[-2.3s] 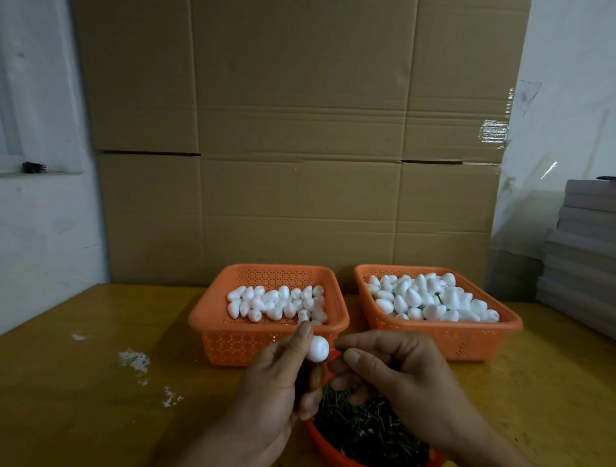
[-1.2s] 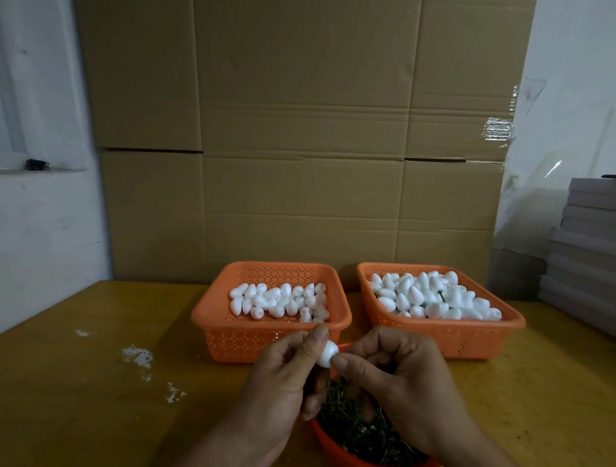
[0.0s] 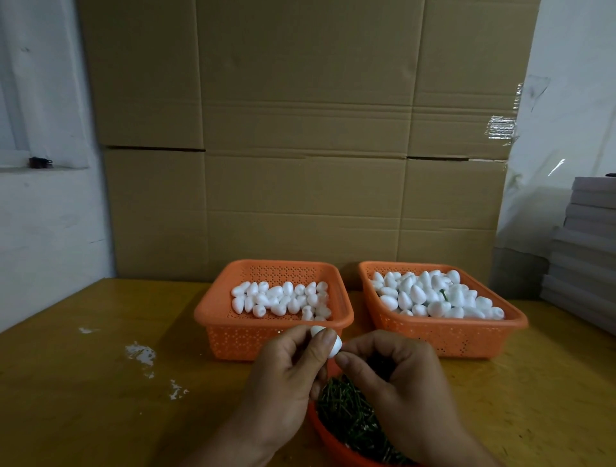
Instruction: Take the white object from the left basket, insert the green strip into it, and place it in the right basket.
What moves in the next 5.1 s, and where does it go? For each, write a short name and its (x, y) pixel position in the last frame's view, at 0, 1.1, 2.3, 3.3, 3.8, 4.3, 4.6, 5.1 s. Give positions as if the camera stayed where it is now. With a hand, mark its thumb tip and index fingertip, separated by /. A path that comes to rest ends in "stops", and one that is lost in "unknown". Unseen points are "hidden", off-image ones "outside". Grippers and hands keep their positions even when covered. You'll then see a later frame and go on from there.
white foam bud: (327, 341) (389, 283) hidden hidden hidden hidden hidden hidden
white foam bud: hidden hidden hidden hidden (305, 276) (332, 319) (354, 353) (351, 354)
left hand: (333, 334)/(343, 356) (331, 336)/(338, 347) (298, 307)/(293, 320) (288, 331)/(284, 301) (309, 282)/(301, 278) (341, 327)/(330, 306) (359, 361)/(371, 343) (364, 362)/(366, 356)
right hand: (337, 360)/(336, 360) (395, 297)/(394, 308) (439, 291)/(433, 293) (391, 347)/(391, 361) (389, 348)/(389, 363) (370, 378)/(367, 376) (348, 414)/(362, 393) (355, 396)/(363, 394)

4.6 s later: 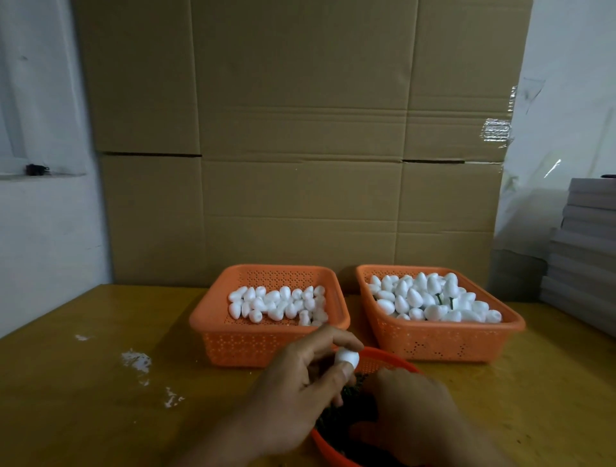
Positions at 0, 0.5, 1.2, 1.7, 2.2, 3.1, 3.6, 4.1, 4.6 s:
white foam bud: (347, 359) (344, 360) (333, 360) (333, 361) (326, 354) (328, 354) (335, 356) (332, 347) (330, 343)
short green stem: hidden hidden hidden hidden (351, 358) (338, 356) hidden hidden hidden
left hand: (352, 367)/(365, 349) (357, 368)/(360, 362) (335, 356)/(349, 350) (334, 351)/(340, 361) (327, 337)/(338, 360) (328, 330)/(348, 364) (340, 339)/(342, 359) (345, 353)/(341, 358) (349, 352)/(341, 354)
right hand: (344, 421)/(358, 399) (351, 402)/(359, 399) (355, 393)/(345, 389) (370, 377)/(362, 375) (361, 369)/(356, 363) (344, 366)/(341, 353) (341, 375)/(344, 375) (339, 376)/(341, 373) (335, 370)/(336, 371)

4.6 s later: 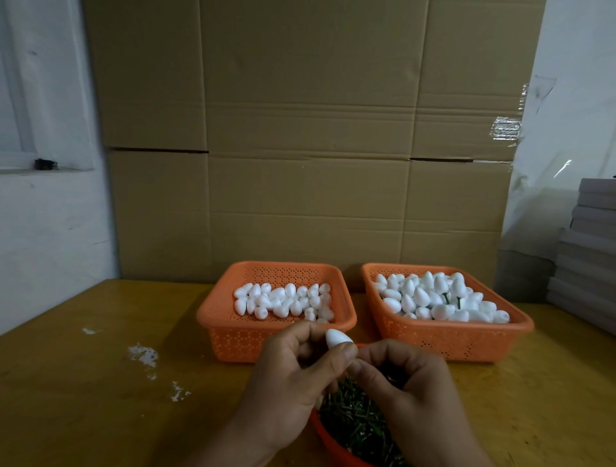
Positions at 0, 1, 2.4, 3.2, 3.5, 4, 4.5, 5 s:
white foam bud: hidden hidden hidden hidden hidden (310, 290) (348, 340) (352, 349)
left hand: (359, 350)/(350, 352) (356, 370)/(328, 378) (297, 312)/(291, 310) (314, 326)/(311, 283) (307, 324)/(297, 299) (313, 297)/(315, 285) (347, 343)/(366, 322) (358, 365)/(366, 337)
right hand: (344, 368)/(345, 369) (453, 299)/(451, 313) (397, 368)/(376, 345) (394, 372)/(374, 352) (394, 372)/(375, 352) (377, 384)/(362, 373) (362, 414)/(353, 393) (371, 410)/(364, 401)

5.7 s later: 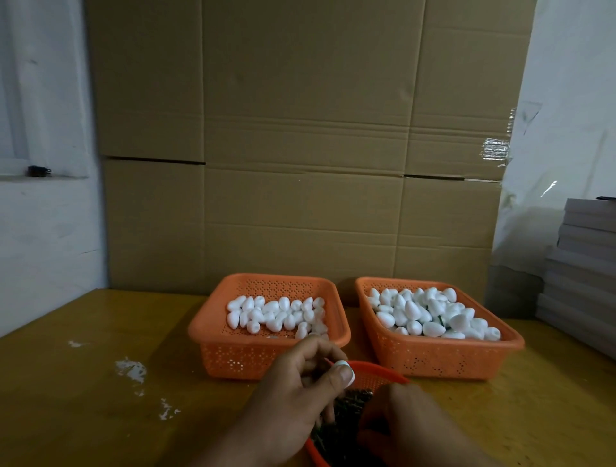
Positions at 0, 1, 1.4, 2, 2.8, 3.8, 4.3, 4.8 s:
left hand: (352, 371)/(350, 368) (343, 357)/(352, 380) (345, 356)/(348, 384) (347, 357)/(347, 376) (351, 362)/(350, 363) (354, 371)/(348, 371) (353, 369)/(347, 372) (356, 366)/(348, 368)
right hand: (356, 427)/(351, 420) (365, 378)/(360, 379) (360, 390)/(352, 384) (347, 394)/(345, 388) (349, 391)/(343, 383) (343, 394)/(340, 395) (342, 395)/(342, 399) (343, 393)/(341, 393)

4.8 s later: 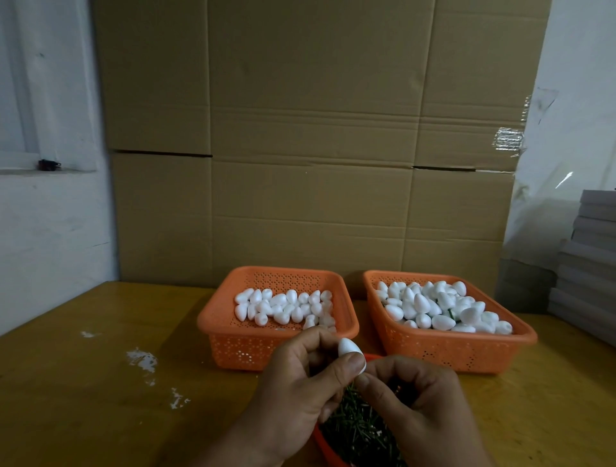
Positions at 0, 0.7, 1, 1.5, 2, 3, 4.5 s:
left hand: (366, 357)/(357, 360) (361, 359)/(355, 359) (361, 359)/(355, 359) (362, 360)/(354, 360) (365, 357)/(359, 358) (361, 361)/(361, 401) (329, 329)/(331, 326)
right hand: (352, 384)/(350, 385) (352, 387)/(350, 389) (352, 385)/(349, 387) (352, 385)/(350, 387) (351, 385)/(350, 384) (451, 298)/(458, 307) (385, 369)/(379, 369)

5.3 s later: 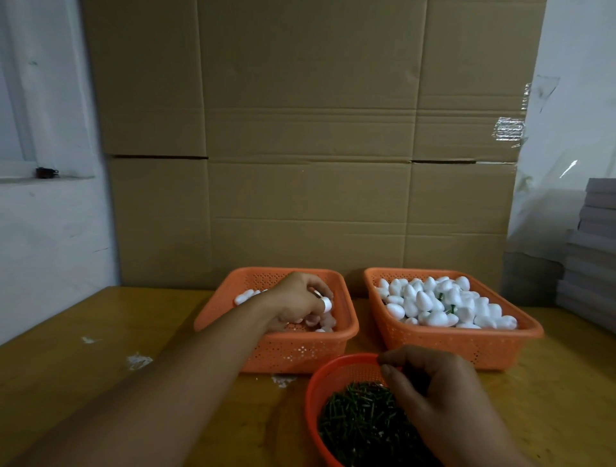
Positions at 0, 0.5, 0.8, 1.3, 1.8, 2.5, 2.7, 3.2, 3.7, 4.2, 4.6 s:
white foam bud: (323, 304) (335, 326) (342, 362) (332, 354) (323, 351) (324, 356) (323, 356) (327, 363) (333, 369) (338, 369) (337, 361)
left hand: (322, 312)/(330, 301) (335, 342)/(342, 320) (343, 394)/(355, 348) (328, 347)/(344, 350) (319, 337)/(338, 355) (321, 337)/(343, 357) (321, 336)/(340, 357) (328, 339)/(340, 364) (336, 344)/(344, 372) (340, 352)/(344, 375) (344, 354)/(351, 372)
right hand: (381, 374)/(371, 374) (362, 405)/(355, 391) (347, 466)/(347, 415) (359, 427)/(367, 419) (361, 388)/(386, 406) (344, 403)/(352, 398) (350, 386)/(352, 380) (345, 381)/(343, 375) (345, 386)/(347, 381) (346, 386)/(343, 385) (345, 380)/(342, 378)

